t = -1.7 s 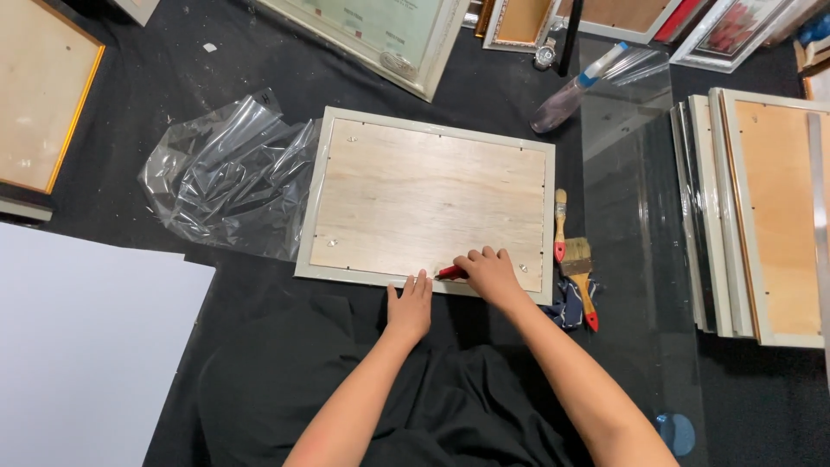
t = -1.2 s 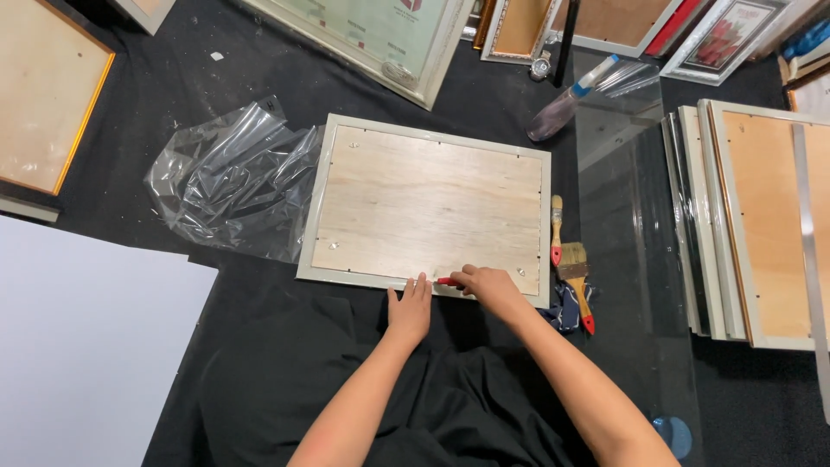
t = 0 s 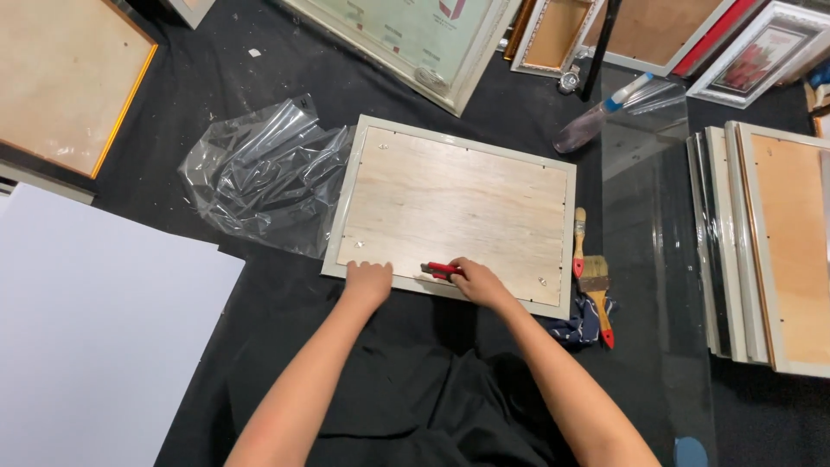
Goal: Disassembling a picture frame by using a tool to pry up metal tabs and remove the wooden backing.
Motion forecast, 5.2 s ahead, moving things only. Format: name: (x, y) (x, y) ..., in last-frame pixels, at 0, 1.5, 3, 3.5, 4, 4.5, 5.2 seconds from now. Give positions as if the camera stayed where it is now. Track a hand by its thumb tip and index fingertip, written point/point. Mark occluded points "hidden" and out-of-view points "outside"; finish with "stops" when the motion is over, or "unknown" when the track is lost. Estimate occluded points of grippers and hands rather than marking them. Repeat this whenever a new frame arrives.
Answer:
red utility knife: (444, 270) (390, 259) (386, 269) (385, 269) (372, 245) stops
left hand: (380, 285)/(387, 266) (354, 287)/(365, 265) (341, 287)/(361, 271) (350, 271)/(361, 262) (331, 248)/(325, 235) (332, 247)/(330, 240) (332, 248)/(331, 238)
right hand: (451, 276)/(451, 266) (391, 265)/(390, 255) (395, 284)/(393, 269) (391, 284)/(394, 271) (365, 251)/(372, 243) stops

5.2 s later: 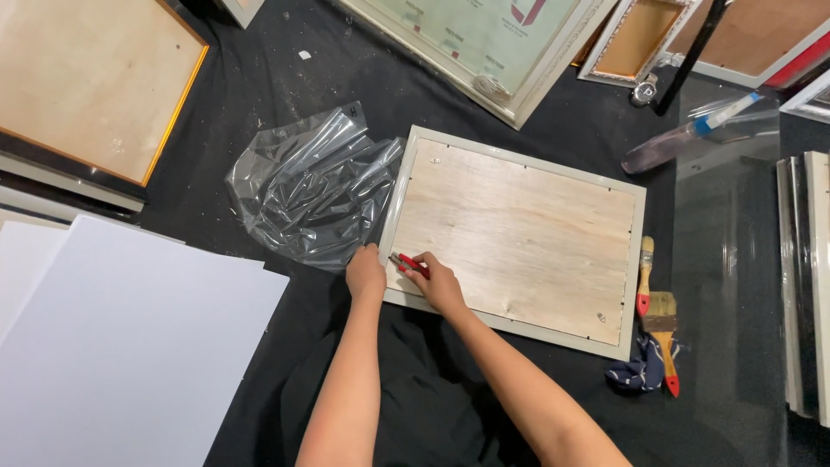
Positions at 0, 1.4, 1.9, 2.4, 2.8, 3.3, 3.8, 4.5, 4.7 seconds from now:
red utility knife: (414, 266) (389, 275) (370, 270) (454, 220) (432, 185) (435, 182) (427, 191) (410, 173) (421, 177)
left hand: (375, 266)/(375, 254) (378, 263)/(377, 259) (380, 253)/(378, 252) (401, 236)/(394, 208) (411, 224)/(395, 188) stops
right hand: (406, 272)/(414, 262) (377, 259)/(387, 267) (357, 251)/(371, 256) (454, 212)/(447, 202) (424, 189)/(430, 180) (428, 188)/(430, 174) (417, 194)/(425, 185) (403, 173)/(410, 177) (398, 170)/(403, 175)

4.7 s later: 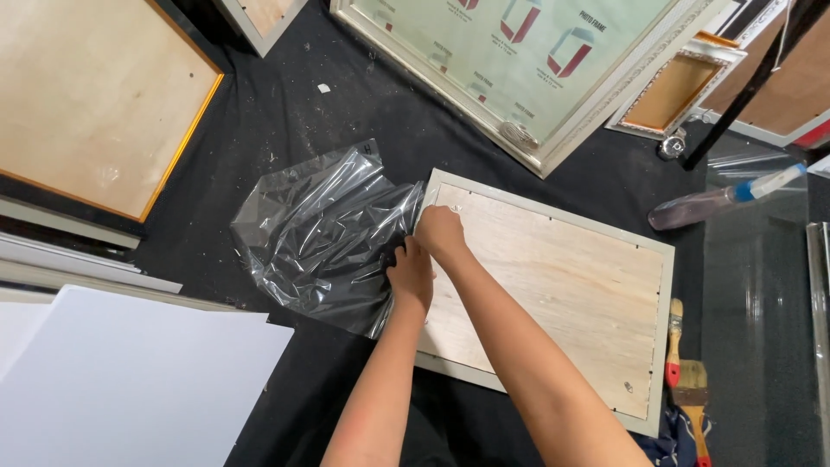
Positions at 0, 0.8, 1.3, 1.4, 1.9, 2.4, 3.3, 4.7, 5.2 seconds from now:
red utility knife: (449, 234) (493, 255) (483, 235) (483, 237) (486, 222) (486, 221) (483, 212) (515, 201) (561, 252)
left hand: (434, 273)/(418, 239) (433, 275)/(426, 236) (460, 311)/(472, 253) (461, 310)/(473, 252) (457, 307)/(469, 255) (458, 298)/(472, 253) (450, 300)/(469, 254) (456, 298)/(469, 254) (496, 335)/(512, 284)
right hand: (425, 225)/(429, 229) (494, 252)/(492, 240) (492, 226)/(491, 218) (494, 228)/(488, 220) (484, 234)/(488, 215) (482, 232)/(486, 214) (489, 225)/(486, 208) (507, 200)/(504, 196) (560, 261)/(562, 242)

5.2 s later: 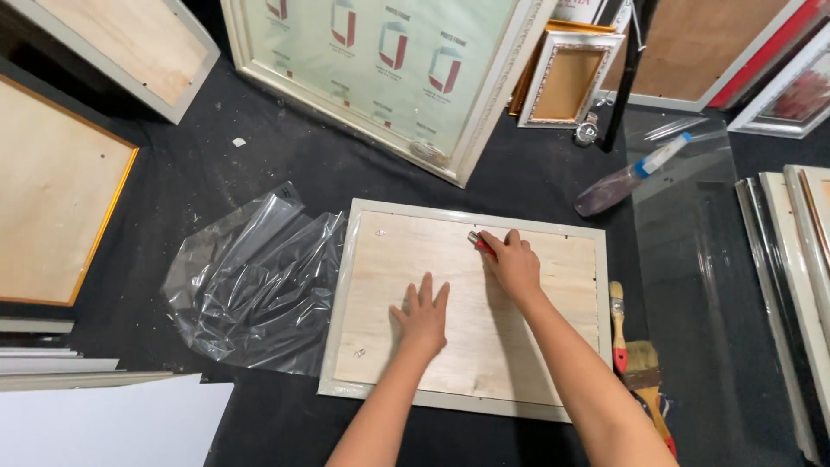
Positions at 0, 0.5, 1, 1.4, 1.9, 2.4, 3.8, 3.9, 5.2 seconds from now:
red utility knife: (485, 245) (486, 241) (489, 238) (489, 238) (482, 238) (507, 225) (560, 244) (574, 244) (576, 250)
left hand: (434, 339)/(444, 286) (457, 359)/(455, 292) stops
right hand: (486, 254)/(485, 236) (484, 250)/(484, 231) (490, 248)/(488, 229) (488, 246)/(485, 227) (480, 246)/(479, 226) (492, 226)/(489, 223) (555, 235)/(553, 230) (571, 244)/(569, 238) (573, 256)/(575, 243)

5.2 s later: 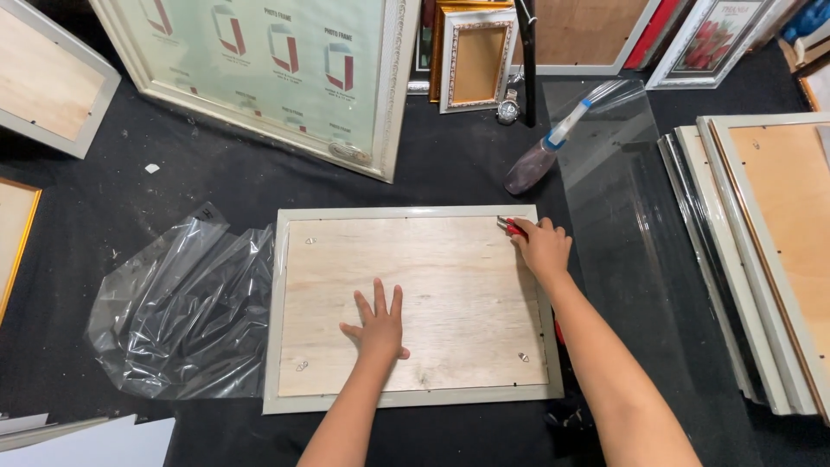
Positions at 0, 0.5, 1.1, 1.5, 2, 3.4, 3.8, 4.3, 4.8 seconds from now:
red utility knife: (517, 230) (515, 229) (513, 227) (514, 230) (535, 205) (533, 275) (520, 278) (513, 277) (508, 271)
right hand: (514, 236)/(516, 223) (513, 236)/(515, 222) (512, 232)/(516, 222) (508, 234)/(513, 227) (522, 202)/(517, 210) (528, 266)/(540, 254) (517, 273)/(529, 262) (514, 269)/(526, 261) (504, 262)/(523, 260)

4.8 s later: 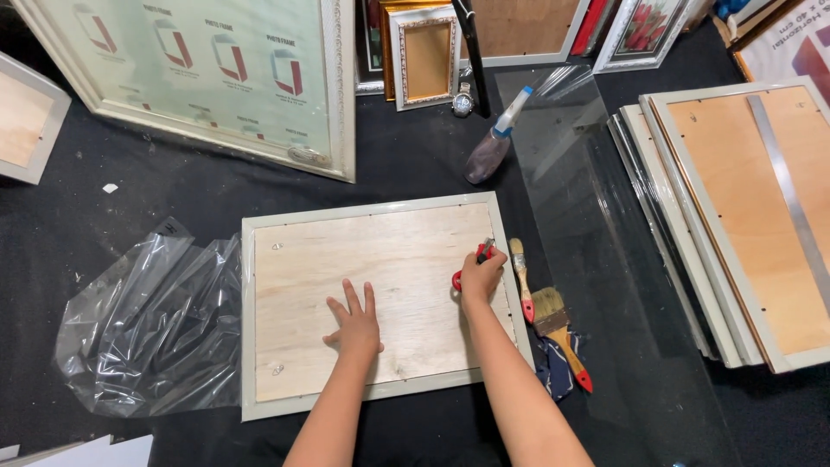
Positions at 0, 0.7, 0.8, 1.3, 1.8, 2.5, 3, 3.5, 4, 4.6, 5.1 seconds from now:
red utility knife: (477, 262) (478, 258) (475, 259) (475, 255) (508, 255) (516, 290) (497, 343) (488, 345) (487, 340) (518, 340) (541, 333)
left hand: (377, 349)/(366, 287) (378, 349)/(367, 286) (379, 349)/(367, 285) (377, 349)/(366, 287) (378, 348)/(366, 286) (378, 351)/(366, 287) (445, 390)/(438, 325) (437, 396)/(440, 326) stops
right hand: (472, 254)/(490, 250) (482, 245)/(497, 250) (474, 245)/(492, 248) (483, 242)/(497, 249) (503, 235)/(505, 242) (516, 268)/(515, 273) (494, 337)/(509, 324) (487, 330)/(507, 323) (488, 325)/(510, 323) (517, 316)/(514, 326) (533, 314)/(523, 323)

